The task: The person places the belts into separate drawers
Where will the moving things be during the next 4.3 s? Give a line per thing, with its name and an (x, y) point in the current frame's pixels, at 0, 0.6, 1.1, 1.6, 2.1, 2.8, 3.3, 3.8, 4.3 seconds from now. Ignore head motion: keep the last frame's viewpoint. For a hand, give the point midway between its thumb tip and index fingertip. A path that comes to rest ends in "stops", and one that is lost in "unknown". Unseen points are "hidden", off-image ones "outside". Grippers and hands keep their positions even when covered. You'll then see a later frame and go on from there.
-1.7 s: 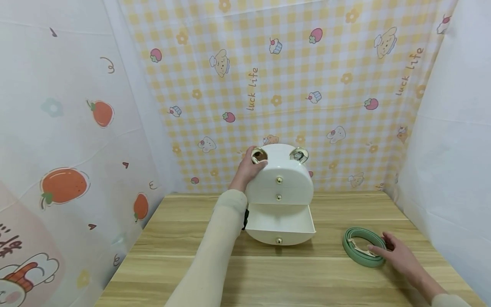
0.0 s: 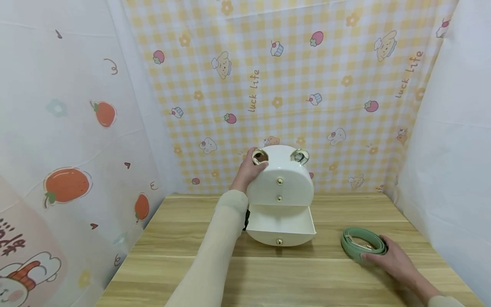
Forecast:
coiled green belt: (363, 245) (357, 237) (353, 229) (352, 224) (350, 219) (341, 215) (329, 214) (313, 215) (299, 215)
right hand: (373, 246) (362, 238) (359, 231) (358, 227) (356, 223) (345, 218) (334, 217) (318, 216) (302, 216)

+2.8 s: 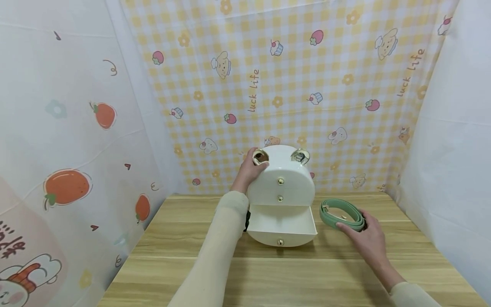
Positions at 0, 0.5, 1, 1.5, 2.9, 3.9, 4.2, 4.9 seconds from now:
coiled green belt: (342, 215) (331, 215) (314, 215) (300, 215) (284, 218) (281, 223) stops
right hand: (347, 218) (336, 218) (319, 217) (303, 217) (285, 218) (281, 220) (286, 221) (287, 213)

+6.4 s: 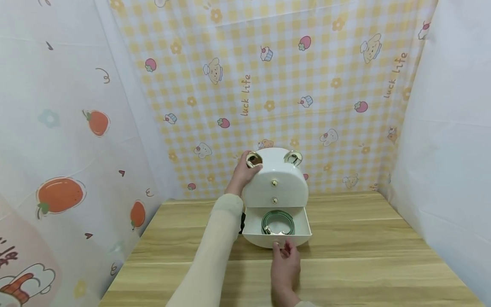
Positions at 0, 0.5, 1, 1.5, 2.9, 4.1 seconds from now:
white drawer with gold knob: (276, 235) (276, 234) (276, 234) (277, 227) (275, 215) (275, 212)
right hand: (278, 243) (272, 246) (273, 242) (275, 236) (272, 220) (273, 216)

